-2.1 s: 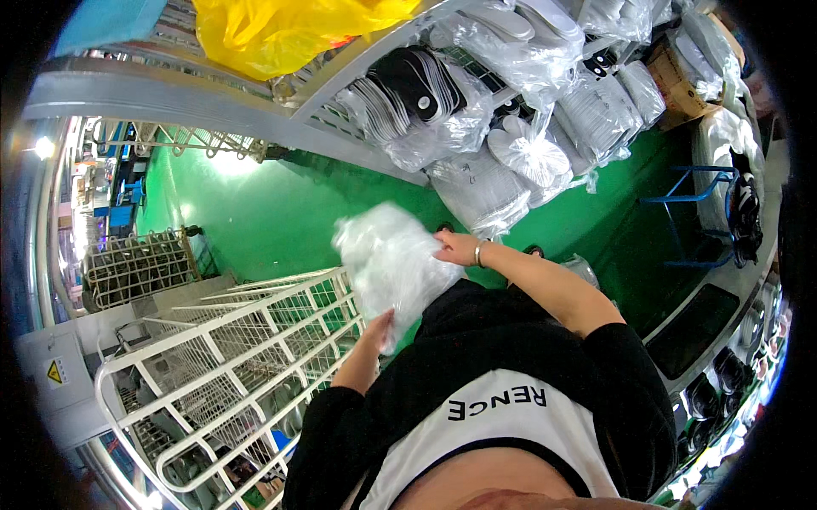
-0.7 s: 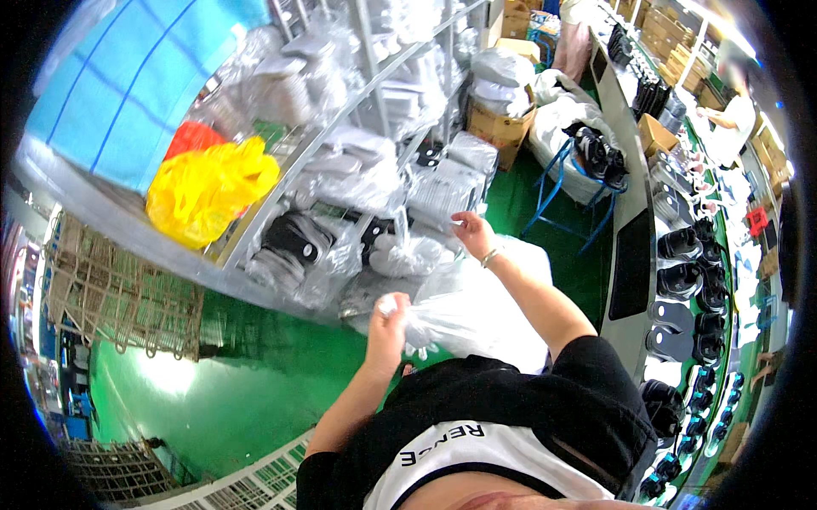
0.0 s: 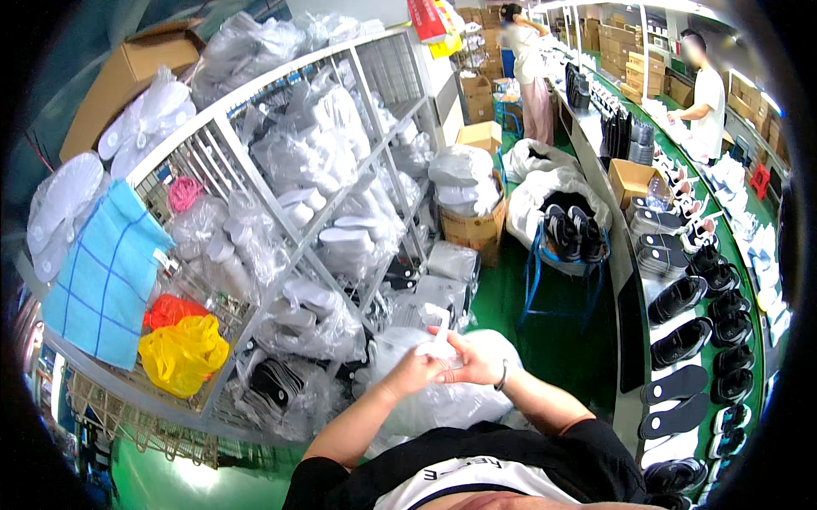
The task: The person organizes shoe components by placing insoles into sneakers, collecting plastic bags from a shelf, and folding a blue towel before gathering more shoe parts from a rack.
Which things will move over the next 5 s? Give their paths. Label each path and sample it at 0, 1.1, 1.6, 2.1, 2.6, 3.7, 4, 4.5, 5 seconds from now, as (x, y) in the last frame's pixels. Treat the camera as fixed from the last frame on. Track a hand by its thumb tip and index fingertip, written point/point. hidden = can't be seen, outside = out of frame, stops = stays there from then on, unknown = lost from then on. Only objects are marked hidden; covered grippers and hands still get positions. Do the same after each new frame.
tied clear bag of white insoles: (444, 380) (437, 301) (479, 211) (504, 185) (519, 207) (472, 195) (453, 178) (451, 144) (440, 117)
left hand: (447, 358)/(450, 351) (445, 313)/(442, 311) (460, 229)/(465, 231) (472, 224)/(469, 213) (510, 203)/(499, 193) (476, 231)/(473, 232) (452, 214)/(455, 215) (435, 177)/(439, 177) (429, 138)/(430, 136)
right hand: (441, 383)/(435, 332) (455, 319)/(451, 318) (480, 226)/(474, 217) (528, 191)/(517, 203) (510, 228)/(506, 235) (483, 229)/(478, 229) (461, 211)/(451, 207) (449, 173)/(442, 169) (462, 153)/(454, 131)

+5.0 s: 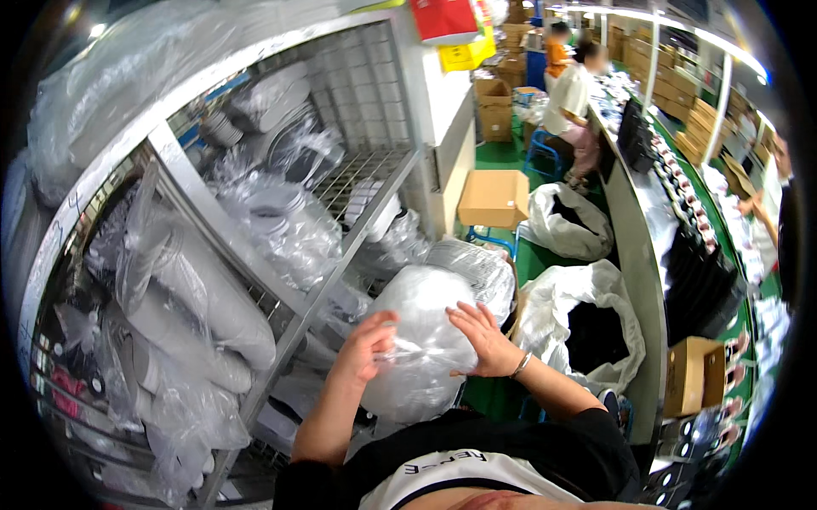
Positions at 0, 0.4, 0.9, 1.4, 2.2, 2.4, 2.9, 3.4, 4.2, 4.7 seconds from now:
tied clear bag of white insoles: (419, 344) (446, 266) (413, 104) (343, 137) (346, 141) (335, 154) (263, 284) stops
left hand: (393, 332)/(397, 321) (366, 269)/(360, 245) (325, 290)/(321, 282) (321, 291)/(317, 287) (329, 278)/(322, 277) (330, 282)/(322, 275) (370, 449)/(364, 435) unknown
right hand: (458, 365)/(451, 318) (499, 257)/(501, 246) (466, 73)/(468, 73) (352, 133)/(362, 100) (379, 152)/(369, 130) (379, 141)/(372, 120) (416, 331)/(398, 324) outside/(385, 505) (413, 507)/(402, 505) outside

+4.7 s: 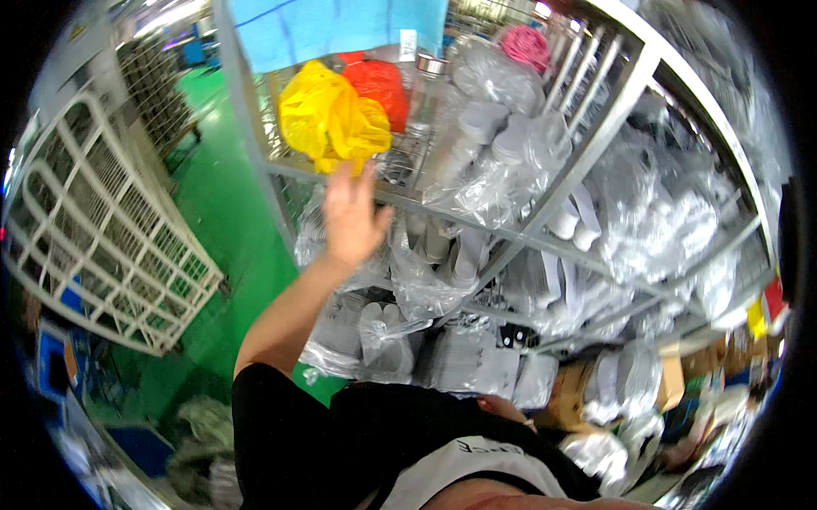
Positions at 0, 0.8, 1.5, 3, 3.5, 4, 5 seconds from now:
yellow plastic bag: (329, 117) (313, 113) (332, 123) stops
open clear bag with grey insoles: (437, 261) (437, 261) (437, 261) (437, 261) (427, 264) (445, 275) (440, 273)
left hand: (388, 212)/(366, 165) (325, 123)/(320, 106) (382, 278)/(437, 300) (591, 408)/(586, 415) (420, 277)/(384, 268) (475, 313)/(476, 303) (357, 315)/(349, 307)
right hand: (478, 406)/(476, 398) (425, 390)/(424, 390) (427, 397)/(428, 391) (523, 427)/(521, 421) (520, 430)/(519, 426) (512, 428)/(510, 424) (470, 394)/(461, 392)

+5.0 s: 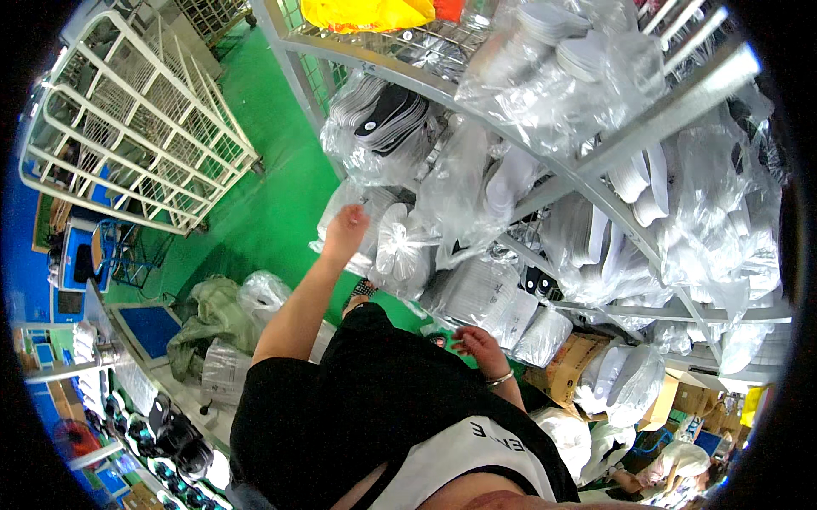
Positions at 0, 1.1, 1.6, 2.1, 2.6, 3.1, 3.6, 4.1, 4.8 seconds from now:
blue checked towel: hidden hidden hidden hidden hidden hidden hidden (270, 176) (251, 242)
large stack of black insoles: (393, 120) (400, 131) (391, 136) (399, 146) (377, 150) (376, 122) stops
small stack of black insoles: (355, 102) (370, 121) (367, 125) (369, 130) (340, 120) (341, 108) (332, 108) stops
left hand: (365, 218)/(358, 207) (379, 139)/(372, 133) (373, 128)/(366, 125) (354, 123)/(363, 126) (343, 114)/(337, 110) (343, 118)/(328, 103) outside (256, 172)/(298, 176) (241, 237)/(280, 230)
right hand: (465, 337)/(458, 331) (411, 146)/(445, 159) (383, 146)/(423, 153) (388, 151)/(430, 159) (366, 155)/(384, 157) (368, 68)/(386, 46) (159, 8)/outside (275, 182)/(283, 183) (251, 211)/(242, 209)

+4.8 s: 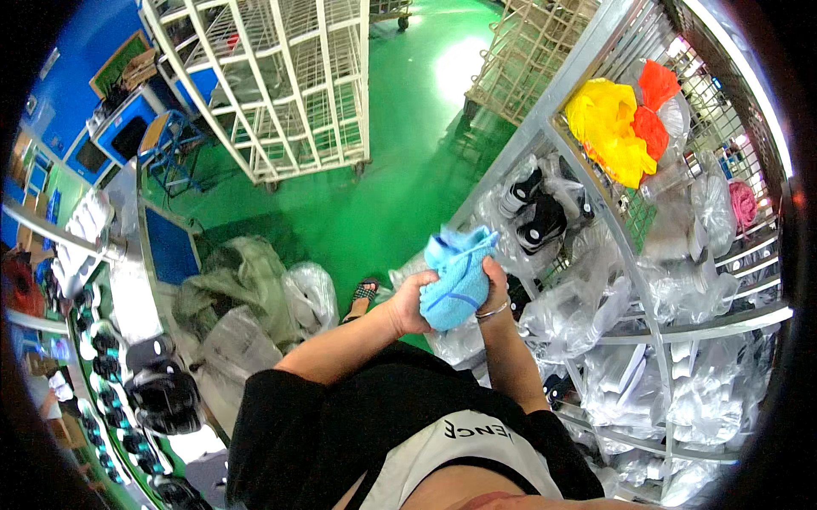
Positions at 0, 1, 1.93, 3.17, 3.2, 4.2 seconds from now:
blue checked towel: (454, 278) (393, 71) (458, 50) (447, 133) (447, 138) (429, 277)
left hand: (439, 265)/(470, 278) (393, 44)/(385, 28) (475, 44)/(481, 43) (433, 103)/(447, 107) (431, 107)/(447, 111) (501, 194)/(517, 216)
right hand: (490, 259)/(455, 242) (424, 28)/(414, 25) (464, 25)/(458, 26) (474, 111)/(484, 109) (476, 115)/(487, 114) (335, 272)/(384, 273)

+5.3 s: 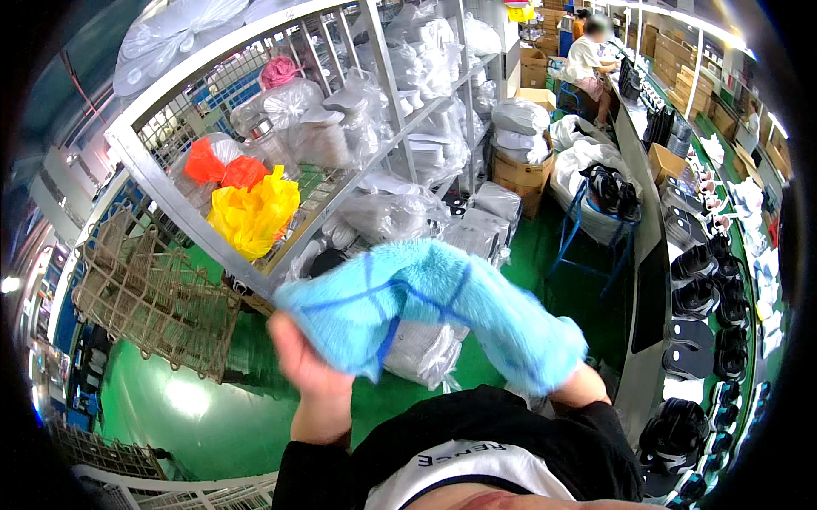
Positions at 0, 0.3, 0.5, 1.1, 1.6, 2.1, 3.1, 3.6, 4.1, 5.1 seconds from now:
blue checked towel: (428, 300) (480, 450) (491, 441) (499, 448) (486, 415) (470, 384) (463, 333) (409, 391) (302, 360) (180, 142)
left hand: (287, 314)/(323, 278) (395, 486)/(443, 414) (392, 455)/(434, 390) (382, 427)/(411, 373) (415, 383)/(438, 343) (390, 371)/(405, 336) (379, 357)/(367, 335) (395, 403)/(396, 375) (238, 378)/(228, 362) (110, 119)/(109, 111)
right hand: (528, 336)/(495, 310) (562, 406)/(515, 382) (573, 419)/(524, 408) (584, 467)/(562, 506) (593, 434)/(566, 464) (600, 404)/(560, 422) (445, 359)/(432, 356) (454, 388)/(445, 377) (421, 241)/(393, 232) (224, 16)/(235, 12)

